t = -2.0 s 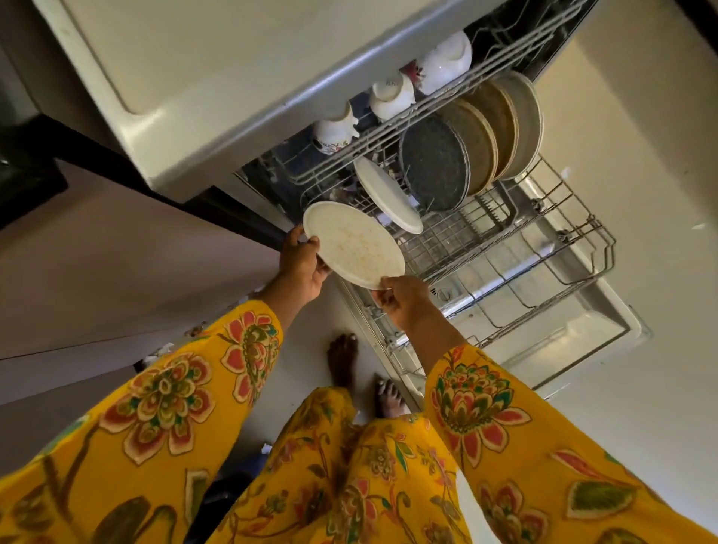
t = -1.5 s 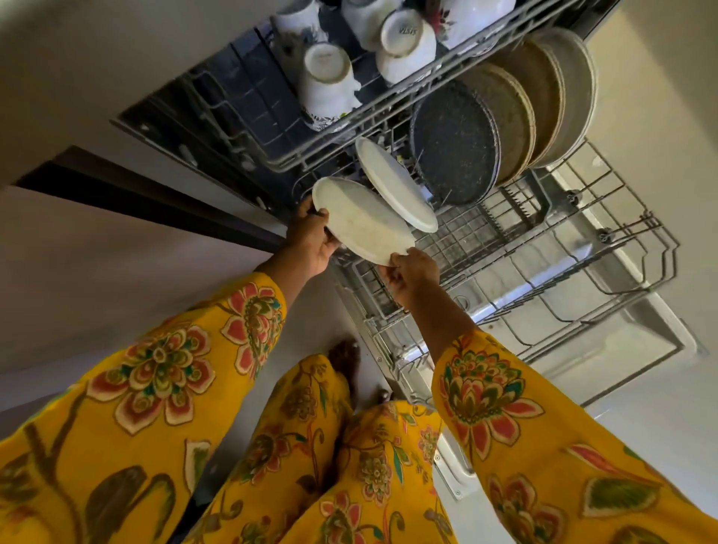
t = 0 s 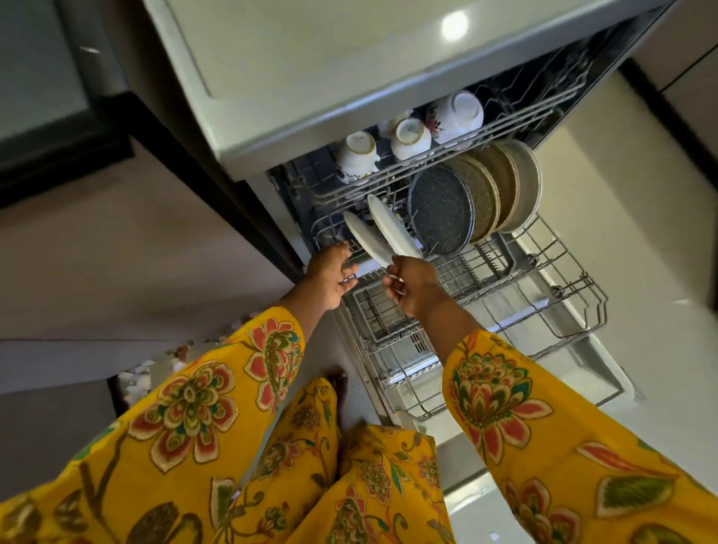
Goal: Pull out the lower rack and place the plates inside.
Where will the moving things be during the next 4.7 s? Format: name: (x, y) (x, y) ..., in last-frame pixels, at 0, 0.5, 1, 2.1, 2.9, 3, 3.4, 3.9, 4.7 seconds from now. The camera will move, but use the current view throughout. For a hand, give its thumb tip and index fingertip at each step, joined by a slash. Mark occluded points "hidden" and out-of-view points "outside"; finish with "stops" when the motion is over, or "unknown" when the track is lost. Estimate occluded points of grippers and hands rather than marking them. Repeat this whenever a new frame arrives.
left hand: (348, 245)/(354, 249) (268, 261)/(276, 265) outside unknown
right hand: (392, 262)/(389, 263) (337, 270)/(333, 269) outside unknown

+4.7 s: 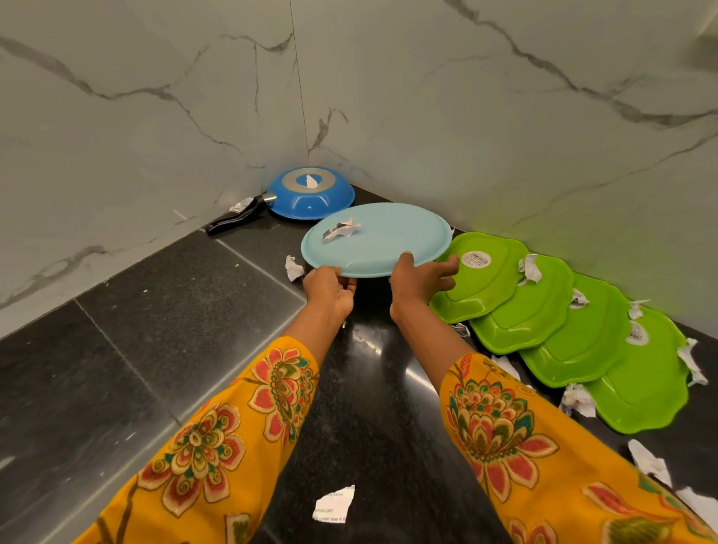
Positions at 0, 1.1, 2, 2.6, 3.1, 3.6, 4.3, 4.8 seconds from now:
large light blue plate: (377, 239) (463, 349) outside outside hidden hidden outside outside
left hand: (348, 272)/(339, 255) (388, 431)/(377, 402) outside outside unknown
right hand: (403, 254)/(444, 257) (574, 419)/(577, 371) outside unknown

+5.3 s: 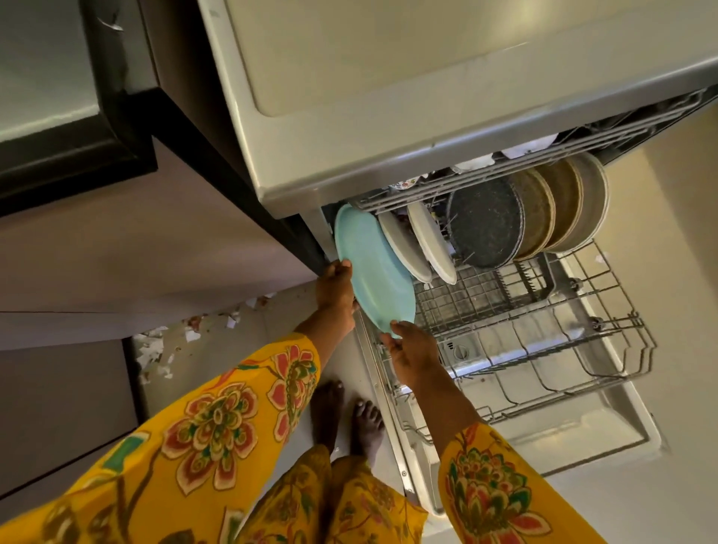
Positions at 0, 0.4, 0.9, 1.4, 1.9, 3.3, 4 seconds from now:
large light blue plate: (376, 269) (378, 266) (373, 257) (368, 248) (367, 252) stops
left hand: (353, 265)/(356, 262) (354, 260)/(362, 264) (355, 245)/(362, 251) (355, 240)/(354, 239) (357, 245)/(358, 247) (355, 239)/(357, 242) (354, 241)/(358, 247)
right hand: (388, 329)/(388, 325) (396, 330)/(402, 319) (395, 317)/(398, 308) (389, 307)/(392, 294) (385, 316)/(390, 298) (391, 310)/(393, 303) (399, 312)/(394, 317)

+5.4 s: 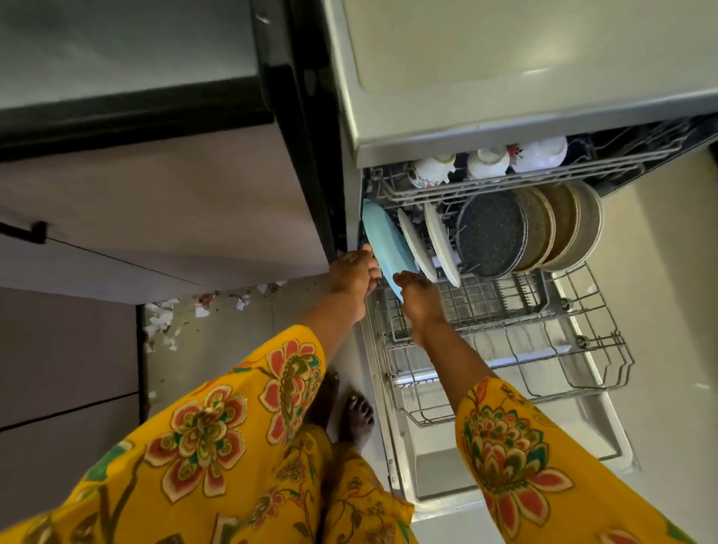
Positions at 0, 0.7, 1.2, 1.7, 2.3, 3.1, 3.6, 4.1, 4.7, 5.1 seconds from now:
left hand: (369, 248)/(376, 252) (92, 193)/(110, 206) outside outside outside outside outside outside outside outside
right hand: (396, 281)/(392, 285) (180, 202)/(185, 240) outside outside outside outside outside outside outside outside

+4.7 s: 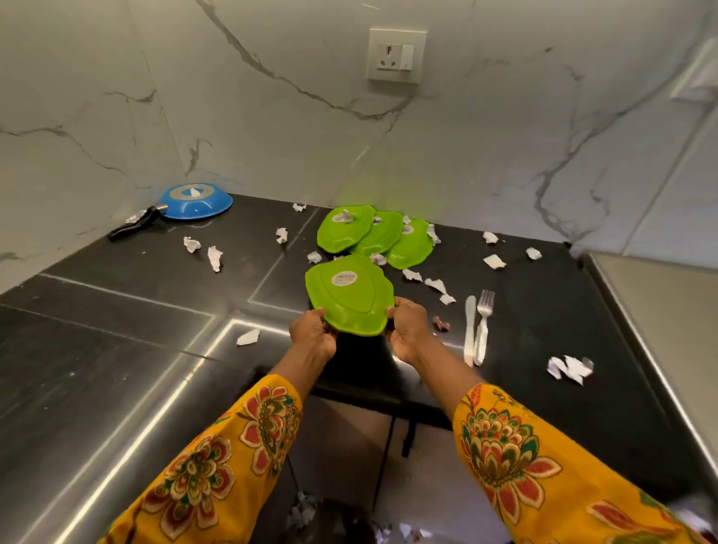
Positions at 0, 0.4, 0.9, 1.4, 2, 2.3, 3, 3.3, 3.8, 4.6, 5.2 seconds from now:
green leaf-shaped plate: (350, 295) (424, 353) (610, 445) outside outside outside outside outside outside outside outside
left hand: (328, 312)/(325, 308) (385, 351)/(384, 347) (554, 416)/(530, 409) outside outside outside outside outside outside outside outside
right hand: (384, 317)/(371, 301) (489, 384)/(473, 364) outside/(710, 475) outside outside outside outside outside outside outside outside

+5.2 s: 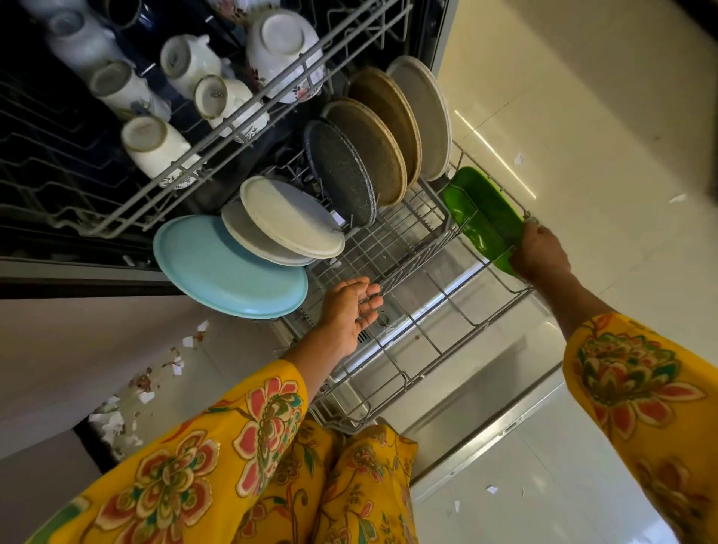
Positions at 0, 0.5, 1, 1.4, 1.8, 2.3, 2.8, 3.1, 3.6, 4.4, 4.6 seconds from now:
green leaf-shaped plate: (485, 220) (485, 236) (485, 236) (485, 236) hidden hidden hidden hidden hidden hidden hidden
left hand: (364, 287)/(372, 280) (354, 303)/(369, 292) (19, 449)/(44, 443) unknown
right hand: (514, 251)/(528, 227) (445, 285)/(431, 274) (158, 407)/(179, 390) outside unknown

